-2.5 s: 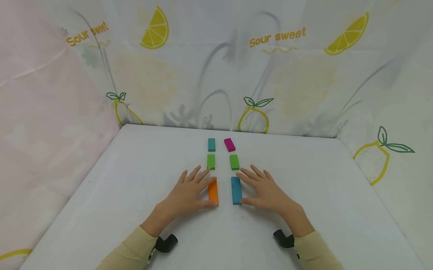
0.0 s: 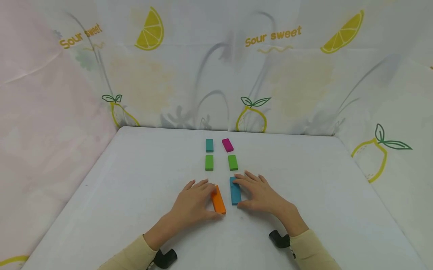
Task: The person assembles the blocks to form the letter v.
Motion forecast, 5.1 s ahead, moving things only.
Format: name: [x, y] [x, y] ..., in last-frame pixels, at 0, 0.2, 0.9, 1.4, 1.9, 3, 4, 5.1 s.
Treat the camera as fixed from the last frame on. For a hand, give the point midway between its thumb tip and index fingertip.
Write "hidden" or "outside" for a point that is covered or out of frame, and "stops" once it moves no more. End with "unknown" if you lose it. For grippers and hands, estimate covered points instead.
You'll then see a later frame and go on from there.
long blue block: [235, 191] [235, 191] [235, 191] [235, 191] [235, 190] [238, 195] [235, 201] [234, 201]
right hand: [231, 194] [232, 194] [231, 195] [230, 195] [231, 194] [233, 202] [230, 207] [229, 208]

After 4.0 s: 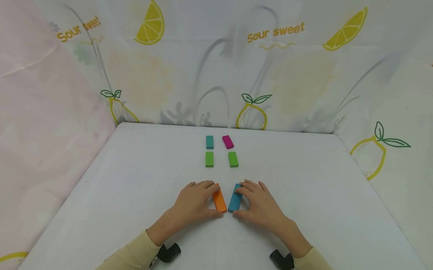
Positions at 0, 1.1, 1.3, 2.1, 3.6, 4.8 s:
left hand: [218, 203] [217, 204] [217, 204] [215, 207] [226, 224] [228, 225]
right hand: [231, 204] [230, 205] [230, 204] [231, 205] [235, 183] [233, 168]

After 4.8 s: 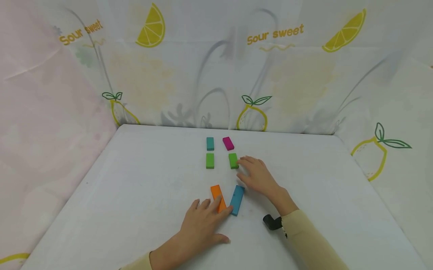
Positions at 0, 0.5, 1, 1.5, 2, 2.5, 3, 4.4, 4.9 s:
short green block: [233, 160] [233, 160] [233, 161] [234, 161] [234, 161] [236, 163] [241, 164] [243, 175] [243, 176]
right hand: [234, 169] [233, 164] [230, 163] [231, 164] [231, 164] [234, 165] [238, 168] [241, 179] [240, 180]

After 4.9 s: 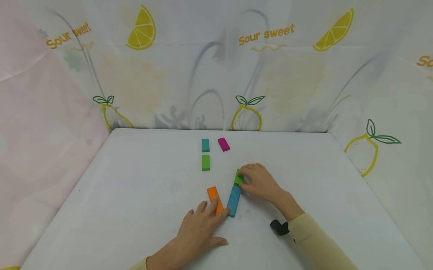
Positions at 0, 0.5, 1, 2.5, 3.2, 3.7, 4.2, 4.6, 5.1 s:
right hand: [236, 181] [236, 181] [235, 182] [235, 183] [234, 181] [232, 167] [231, 162] [230, 158] [228, 152]

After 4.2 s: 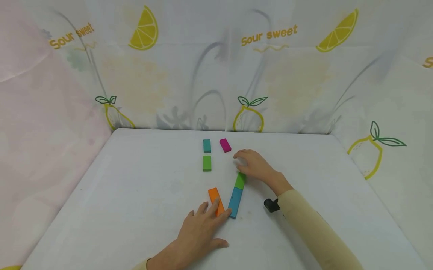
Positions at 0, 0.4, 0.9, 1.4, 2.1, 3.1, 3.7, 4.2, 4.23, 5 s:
right hand: [232, 163] [231, 159] [229, 153] [226, 149] [222, 145] [222, 147] [223, 147] [221, 149] [222, 149] [229, 149]

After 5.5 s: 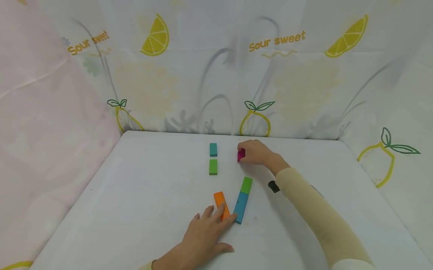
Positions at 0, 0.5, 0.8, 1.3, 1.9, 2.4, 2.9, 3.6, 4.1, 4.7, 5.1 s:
short magenta block: [241, 155] [242, 159] [244, 161] [247, 164] [249, 167] stops
right hand: [237, 156] [238, 161] [241, 163] [243, 165] [245, 168] [246, 171] [245, 171] [248, 171] stops

